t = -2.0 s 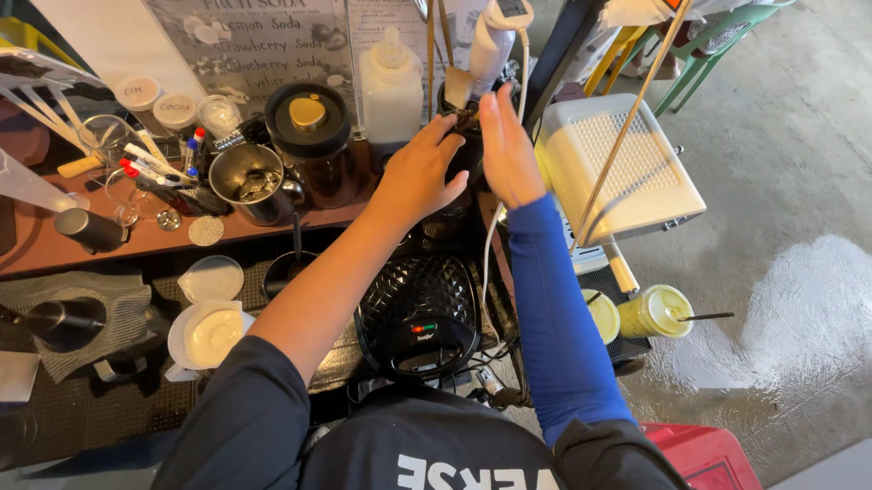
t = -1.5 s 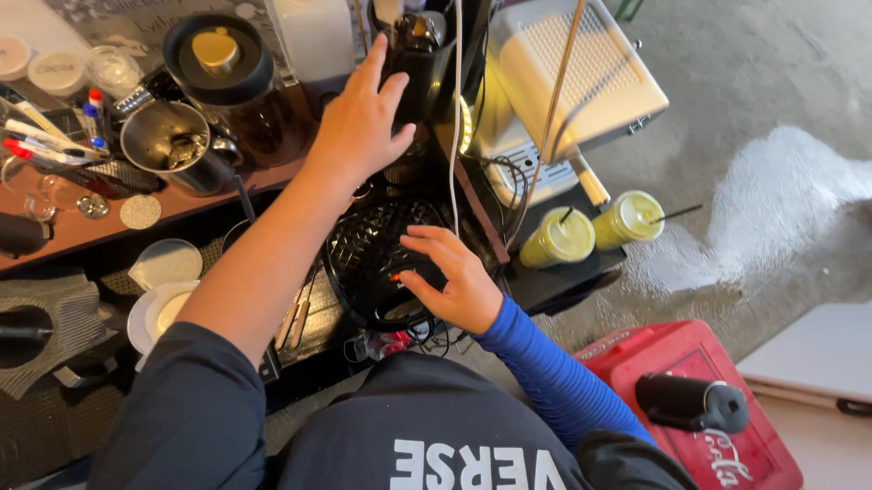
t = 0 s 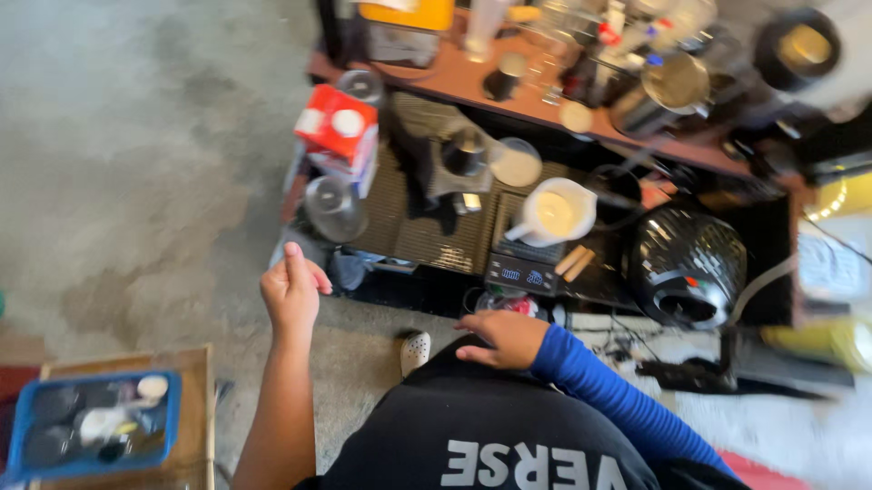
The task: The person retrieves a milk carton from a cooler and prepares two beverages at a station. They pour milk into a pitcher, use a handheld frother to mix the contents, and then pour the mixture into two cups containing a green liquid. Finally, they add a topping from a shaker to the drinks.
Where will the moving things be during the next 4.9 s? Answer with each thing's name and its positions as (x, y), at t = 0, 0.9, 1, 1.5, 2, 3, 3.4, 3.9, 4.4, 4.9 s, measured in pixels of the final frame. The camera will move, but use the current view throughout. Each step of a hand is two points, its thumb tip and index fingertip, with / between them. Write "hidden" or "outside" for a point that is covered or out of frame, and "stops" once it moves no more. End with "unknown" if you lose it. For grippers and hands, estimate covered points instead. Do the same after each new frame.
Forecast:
clear plastic cup lid: outside outside outside outside outside (690, 325) (416, 258) (421, 194) stops
left hand: (292, 245)/(321, 281) (799, 343)/(798, 285) (809, 332)/(803, 273) (809, 309)/(807, 271) (817, 342)/(796, 274) (633, 303)/(635, 306) (389, 260)/(390, 254) (553, 239)/(548, 231) (848, 374)/(832, 326) outside
right hand: (464, 356)/(462, 328) (843, 304)/outside (833, 297)/outside (822, 285)/outside (859, 287)/outside (730, 295)/(653, 302) (554, 287)/(507, 313) (807, 341)/(809, 334) outside outside

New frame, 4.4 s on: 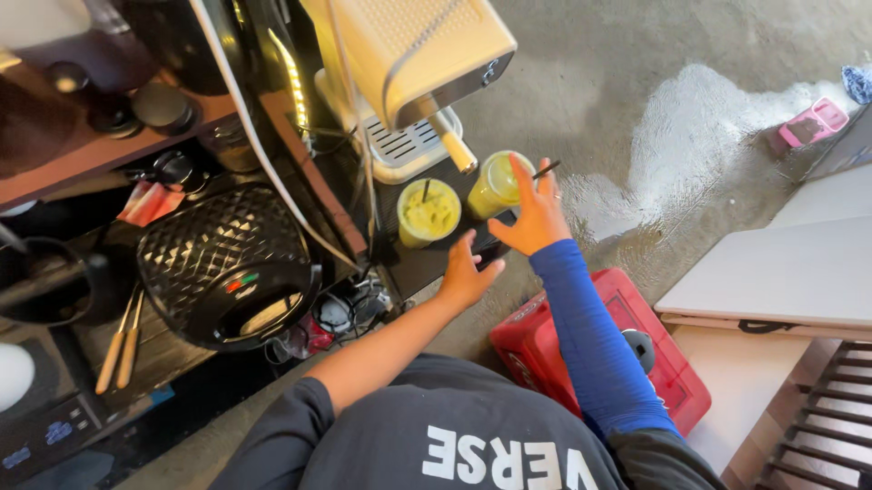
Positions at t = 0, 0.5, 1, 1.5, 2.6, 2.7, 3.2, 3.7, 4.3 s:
clear plastic cup lid: (508, 176) (499, 185) (501, 180) (510, 173) (551, 171) (554, 172) (558, 174) (573, 173) (132, 437)
black straw: (425, 191) (425, 191) (425, 191) (425, 191) (400, 190) (395, 188) (390, 202) (385, 190) outside
black straw: (545, 169) (535, 164) (539, 157) (555, 157) (556, 183) (555, 183) (553, 187) (563, 186) outside
left hand: (500, 265)/(469, 228) (507, 238)/(473, 194) (507, 238)/(472, 196) (510, 279)/(484, 236) (397, 170)/(383, 163) (388, 165)/(373, 159) (379, 176)/(365, 177) (358, 166)/(349, 171) outside
right hand: (493, 225)/(517, 157) (491, 214)/(495, 156) (488, 217)/(494, 153) (494, 204)/(517, 137) (529, 191)/(567, 140) (532, 192)/(568, 143) (543, 188)/(575, 146) (557, 184)/(586, 142) (174, 480)/(167, 341)

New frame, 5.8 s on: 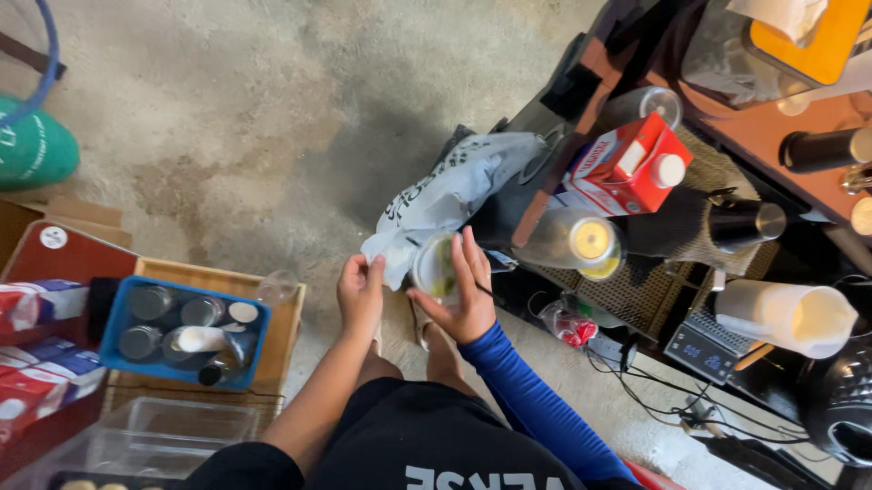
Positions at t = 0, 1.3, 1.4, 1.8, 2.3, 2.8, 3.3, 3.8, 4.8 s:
white plastic measuring pitcher: (788, 317) (788, 317) (788, 317) (788, 317) (788, 317) (788, 317) (788, 317) (837, 307) outside
white plastic trash bag: (443, 197) (454, 243) (454, 243) (454, 243) (454, 243) (454, 243) (454, 243) (454, 243) hidden
blue-grey cloth: hidden (522, 283) (522, 283) (487, 258) (515, 316) (540, 318) (542, 311) (528, 286) hidden
left hand: (379, 260)/(377, 263) (441, 301)/(446, 289) (480, 314)/(492, 310) (487, 273)/(472, 254) (498, 326)/(498, 327) (513, 307)/(521, 301) (515, 299)/(516, 310) (579, 338)/(554, 314) outside
right hand: (413, 297)/(457, 240) (587, 374)/(599, 342) (584, 372)/(584, 337) (559, 362)/(547, 334) (546, 319)/(519, 316) (562, 337)/(542, 317) (559, 344)/(547, 319) (733, 305)/(729, 288) outside

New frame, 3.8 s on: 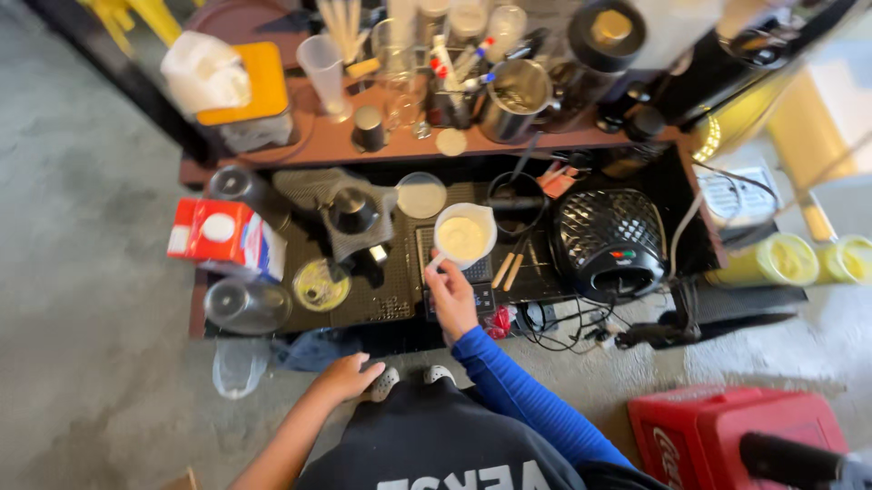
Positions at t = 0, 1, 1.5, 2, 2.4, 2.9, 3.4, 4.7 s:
white plastic measuring pitcher: (465, 235) outside outside outside outside outside outside outside
left hand: (383, 365)/(367, 355) (784, 283)/(782, 280) (797, 261)/(795, 260) (791, 262)/(789, 262) (793, 260)/(790, 259) (793, 262)/(791, 260) (788, 262)/(785, 260) (779, 258)/(775, 258)
right hand: (430, 273)/(431, 258) outside outside outside outside outside outside outside

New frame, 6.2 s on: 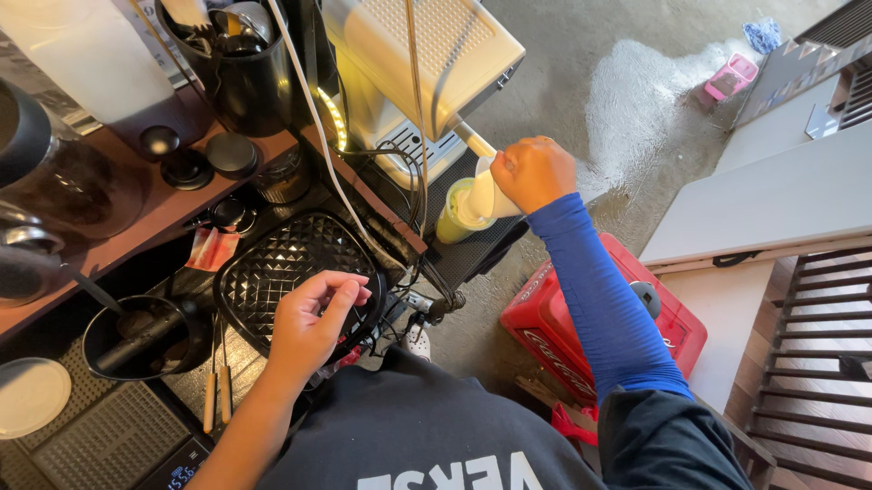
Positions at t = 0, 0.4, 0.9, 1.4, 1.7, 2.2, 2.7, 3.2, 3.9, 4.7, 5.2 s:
white plastic measuring pitcher: (496, 188) (500, 185) (496, 182) (500, 182) (509, 184) (525, 203) (519, 225) (399, 327) outside outside outside
left hand: (352, 286)/(362, 282) (350, 289)/(361, 284) (348, 290)/(359, 286) (350, 290)/(360, 287) (347, 290)/(358, 285) (353, 290)/(364, 286) (355, 289)/(366, 286) (303, 368)/(313, 358) outside outside outside
right hand: (501, 155)/(511, 167) (506, 153)/(515, 164) (507, 150)/(518, 162) (510, 149)/(520, 163) (531, 152)/(540, 167) (557, 169)/(564, 196) (572, 197)/(549, 198) (443, 315)/(419, 316) outside outside outside

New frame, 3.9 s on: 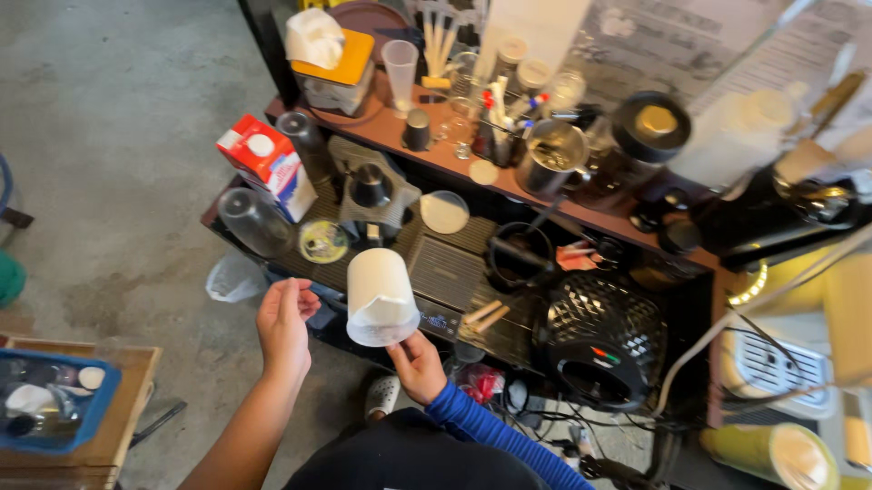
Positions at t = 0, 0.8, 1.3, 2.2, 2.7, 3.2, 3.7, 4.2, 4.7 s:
white plastic measuring pitcher: (380, 297) (351, 293) (397, 264) (466, 256) (465, 254) (465, 254) (462, 269) (434, 262) (340, 289)
round translucent pitcher lid: (444, 211) (444, 211) (444, 211) (459, 221) (487, 189) (481, 218) (463, 249) (435, 244) (335, 272)
left hand: (293, 281)/(308, 284) (281, 231)/(301, 239) (375, 164)/(377, 162) (466, 220)/(479, 214) (453, 219)/(496, 163) (446, 306)/(437, 275) (468, 317)/(472, 309) (432, 313)/(430, 304) (347, 338)/(349, 319)
right hand: (393, 342)/(387, 327) (364, 333)/(360, 327) (392, 305)/(384, 302) (478, 299)/(481, 297) (529, 208)/(514, 202) (464, 227)/(472, 191) (438, 271)/(453, 224) (418, 265)/(437, 222) (315, 291)/(323, 245)

